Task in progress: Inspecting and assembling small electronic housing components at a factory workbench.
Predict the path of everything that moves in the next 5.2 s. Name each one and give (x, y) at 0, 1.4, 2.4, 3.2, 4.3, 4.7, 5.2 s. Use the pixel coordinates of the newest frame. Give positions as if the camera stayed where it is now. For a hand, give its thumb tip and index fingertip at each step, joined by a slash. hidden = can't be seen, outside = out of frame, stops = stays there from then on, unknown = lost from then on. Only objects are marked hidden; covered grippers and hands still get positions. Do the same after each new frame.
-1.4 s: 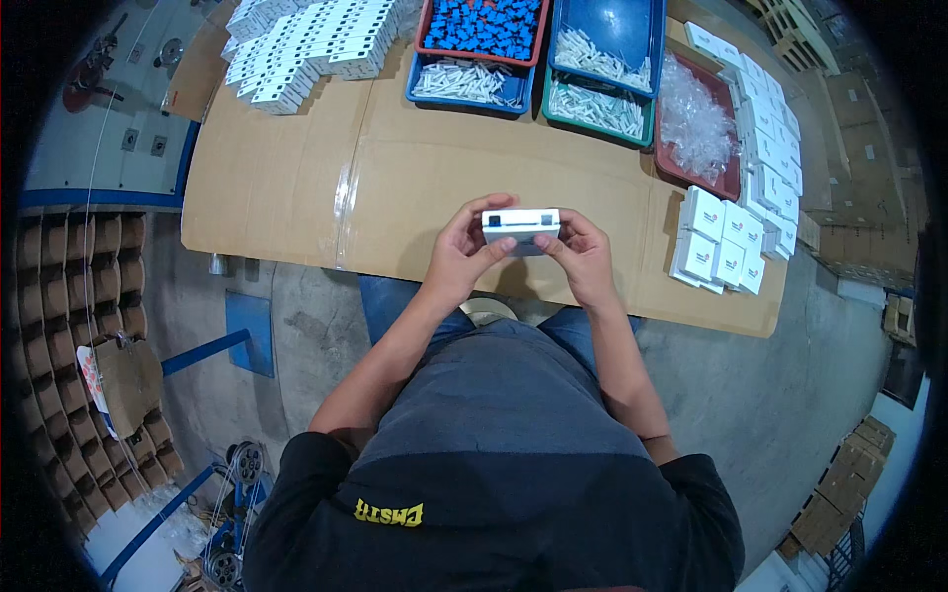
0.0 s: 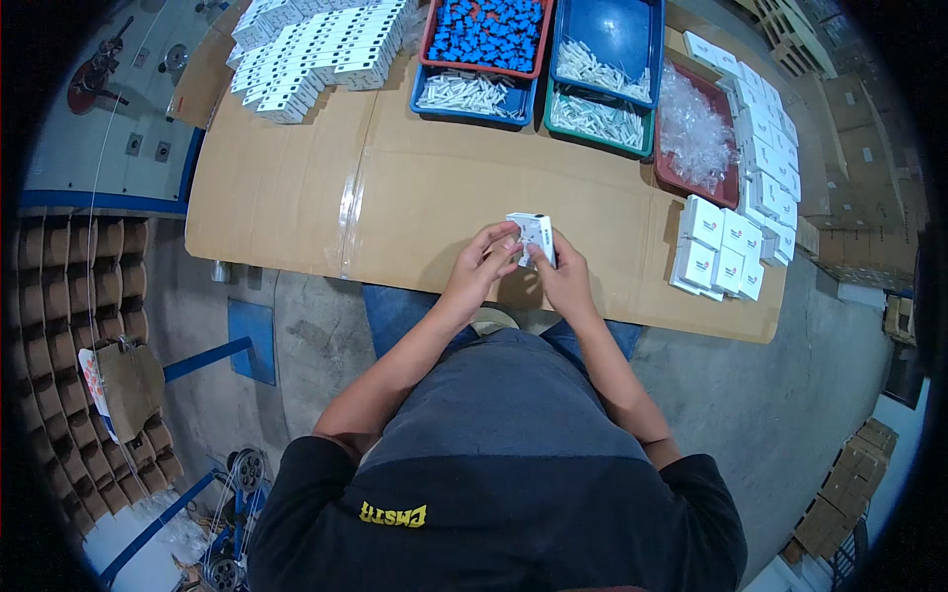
white plastic housing box: (532, 238) (518, 195) outside outside hidden hidden hidden
left hand: (511, 243)/(513, 226) (398, 196)/(379, 178) (408, 199)/(388, 182) (407, 201)/(387, 182) (405, 200)/(386, 181) (400, 191)/(386, 172) (398, 187)/(384, 171)
right hand: (525, 254)/(534, 227) (535, 199)/(527, 184) (327, 4)/outside (328, 1)/outside (538, 263)/(534, 248) (533, 284)/(530, 274) (550, 288)/(548, 282)

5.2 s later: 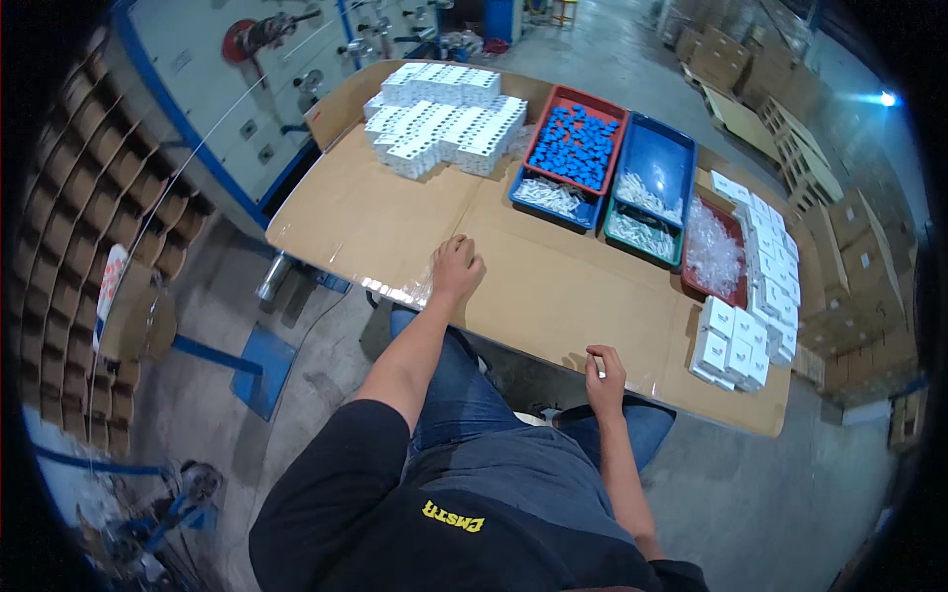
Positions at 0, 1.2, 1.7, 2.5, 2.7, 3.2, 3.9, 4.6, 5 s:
white plastic housing base: hidden hidden (783, 263) (794, 245) (792, 255) (745, 348) (663, 324) (651, 323) (651, 309)
white square housing cover: hidden hidden (784, 262) (796, 243) (794, 254) (747, 347) (667, 328) (657, 329) (655, 311)
left hand: (477, 258)/(469, 243) (634, 355)/(641, 336) (632, 358)/(639, 338) (635, 360)/(642, 339) (636, 358)/(641, 338) (671, 332)/(670, 324) (661, 310)/(670, 320) (652, 325)/(653, 310) (650, 340)/(644, 278)
right hand: (592, 356)/(591, 351) (766, 280)/(771, 282) (770, 256)/(781, 267) (794, 252)/(801, 257) (790, 268)/(800, 266) (741, 364)/(759, 362) (675, 327)/(692, 300) (641, 350)/(677, 303) (646, 344)/(667, 297)

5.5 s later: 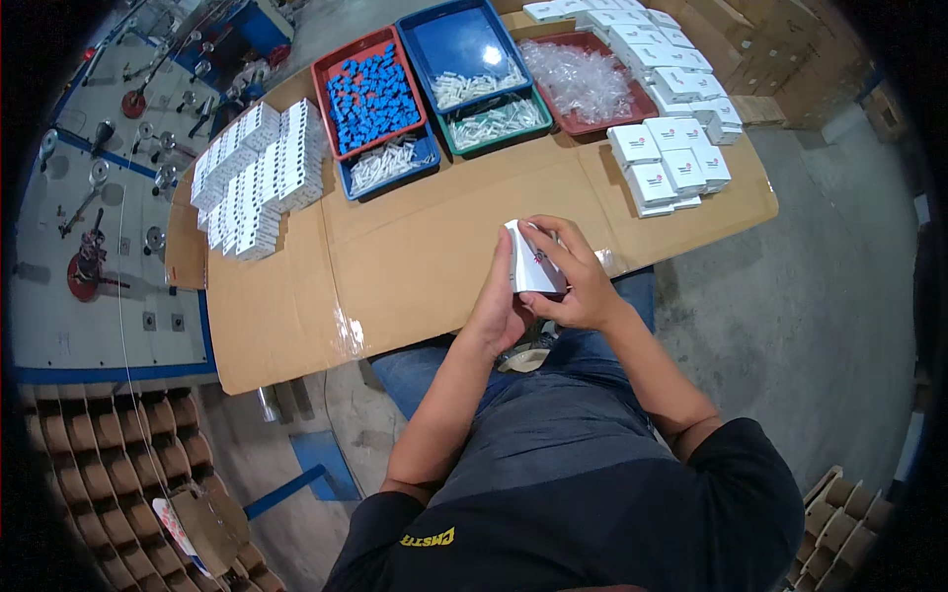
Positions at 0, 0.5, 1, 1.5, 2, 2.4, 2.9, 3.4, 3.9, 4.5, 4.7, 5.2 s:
white plastic housing base: (527, 259) (523, 272) (519, 276) (531, 263) (523, 266) (520, 275) (523, 274) (517, 270) stops
white square housing cover: (538, 262) (531, 276) (526, 277) (534, 259) (533, 268) (534, 280) (537, 281) (526, 271) (525, 272) (527, 274) (528, 273) (521, 268)
left hand: (500, 228)/(544, 230) (496, 242)/(538, 239) (485, 247)/(536, 243) (490, 250)/(530, 250) (496, 248)/(528, 252) (498, 255)/(531, 254) (502, 255)/(536, 256) (503, 254)/(532, 252) (502, 259)/(529, 258) (507, 259)/(532, 260) (506, 260)/(531, 260) (504, 263)/(501, 239)
right hand: (526, 293)/(528, 225) (519, 312)/(516, 242) (520, 307)/(507, 246) (536, 291)/(526, 252) (524, 300)/(523, 244) (521, 320)/(515, 251) (522, 322)/(521, 247) (516, 300)/(512, 245) (527, 299)/(518, 246) (535, 294)/(521, 247) (537, 293)/(522, 246) (528, 280)/(520, 232)

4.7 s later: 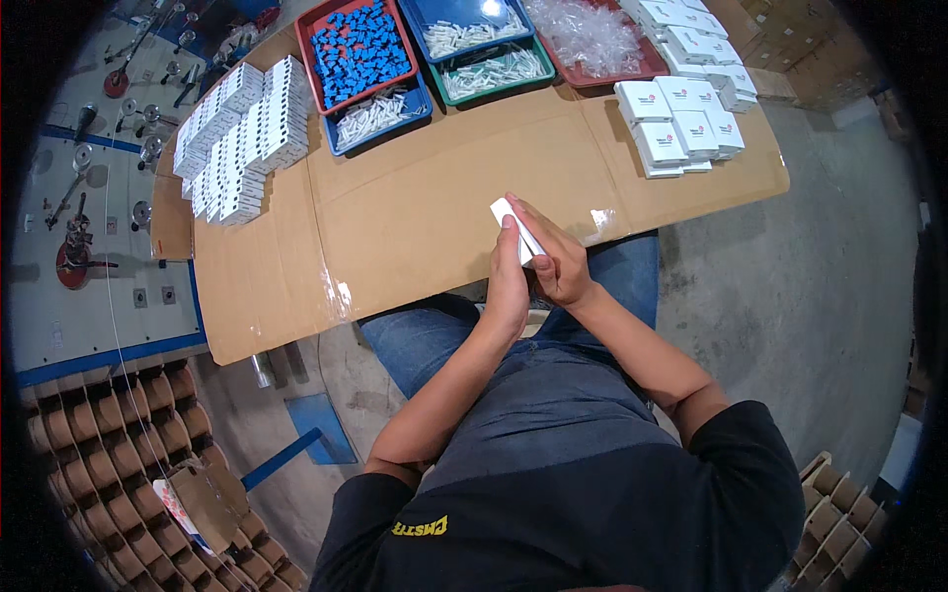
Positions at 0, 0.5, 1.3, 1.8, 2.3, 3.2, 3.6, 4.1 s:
white plastic housing base: (515, 231) (511, 227) (508, 232) (507, 237) (502, 235) (503, 241) (499, 235) (493, 251)
white square housing cover: (526, 232) (518, 226) (514, 234) (512, 238) (511, 237) (507, 238) (507, 233) (500, 246)
left hand: (502, 217)/(530, 217) (500, 221)/(497, 194) (501, 217)/(534, 222) (501, 225)/(534, 226) (498, 228)/(530, 228) (528, 279)/(475, 199) (480, 240)/(492, 212) (511, 247)/(484, 207)
right hand: (536, 256)/(520, 203) (527, 241)/(518, 187) (509, 266)/(509, 209) (513, 269)/(509, 210) (522, 258)/(505, 209) (522, 228)/(507, 205) (516, 260)/(508, 200) (512, 251)/(500, 204)

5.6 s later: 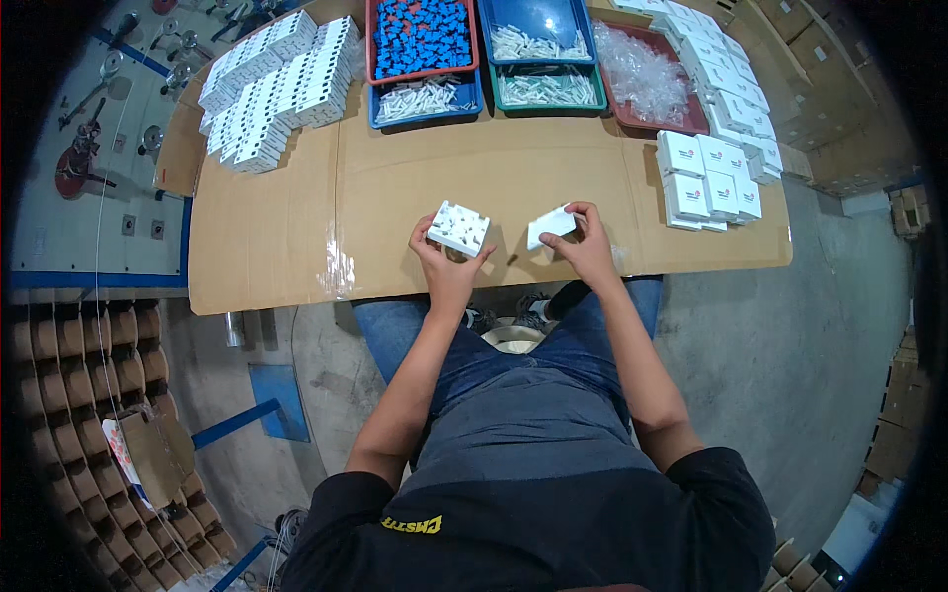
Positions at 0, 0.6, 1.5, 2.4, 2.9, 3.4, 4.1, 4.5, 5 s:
white plastic housing base: (458, 229) (468, 223) (455, 204) stops
white square housing cover: (551, 226) (536, 206) (561, 200) stops
small clear plastic bag: hidden hidden hidden (655, 66) (666, 31) (667, 82) (584, 153) (555, 158) (545, 178)
left hand: (491, 248)/(434, 217) (488, 255)/(441, 211) (481, 232)/(423, 199) (482, 245)/(426, 206) (483, 241)/(425, 203) (469, 216)/(433, 196) (531, 150)/(530, 155) (567, 190)/(558, 175) (542, 187)/(537, 182)
right hand: (541, 237)/(561, 209) (548, 236)/(548, 219) (579, 227)/(587, 207) (645, 72)/(647, 71) (678, 48)/(681, 43) (677, 81)/(679, 78) (612, 153)/(607, 149) (570, 169)/(569, 163) (554, 180)/(545, 174)

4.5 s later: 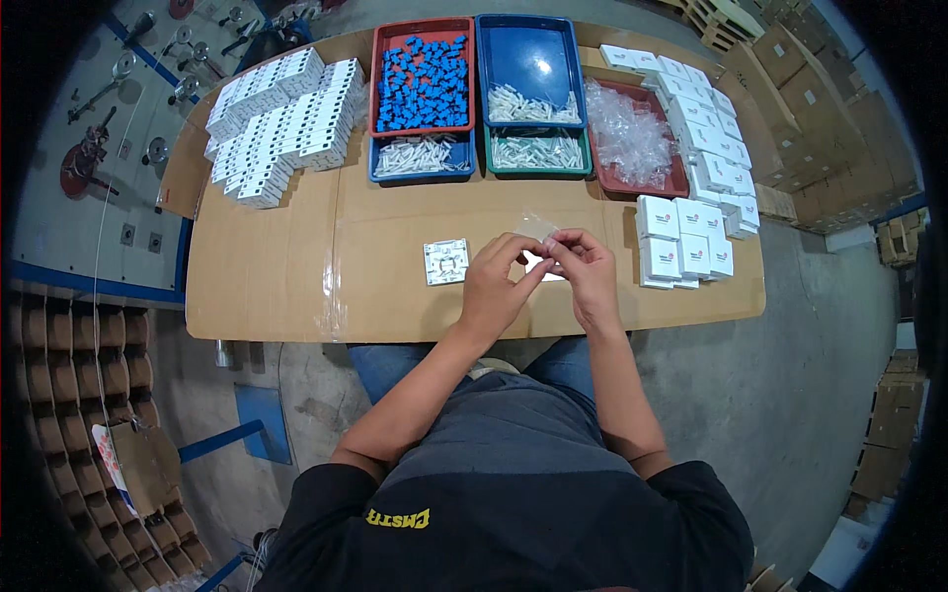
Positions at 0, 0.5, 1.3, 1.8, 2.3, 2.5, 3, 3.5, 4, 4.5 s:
small clear plastic bag: (538, 232) (527, 250) (522, 246) (517, 249) (509, 247) (519, 247) (507, 247) (515, 265) (509, 285) (511, 284)
left hand: (545, 264)/(538, 250) (524, 259)/(520, 253) (523, 262)/(521, 256) (513, 249)/(519, 249) (499, 247)/(510, 245) (506, 252)/(515, 250) (502, 255)/(497, 240) (518, 282)/(509, 252) (531, 308)/(512, 255) (527, 308)/(510, 257)
right hand: (551, 242)/(550, 236) (535, 251)/(528, 244) (540, 250)/(535, 245) (533, 254)/(536, 235) (528, 253)/(524, 246) (534, 251)/(526, 249) (530, 255)/(525, 257) (519, 263)/(526, 269) (522, 266)/(501, 269) (515, 256)/(506, 260)

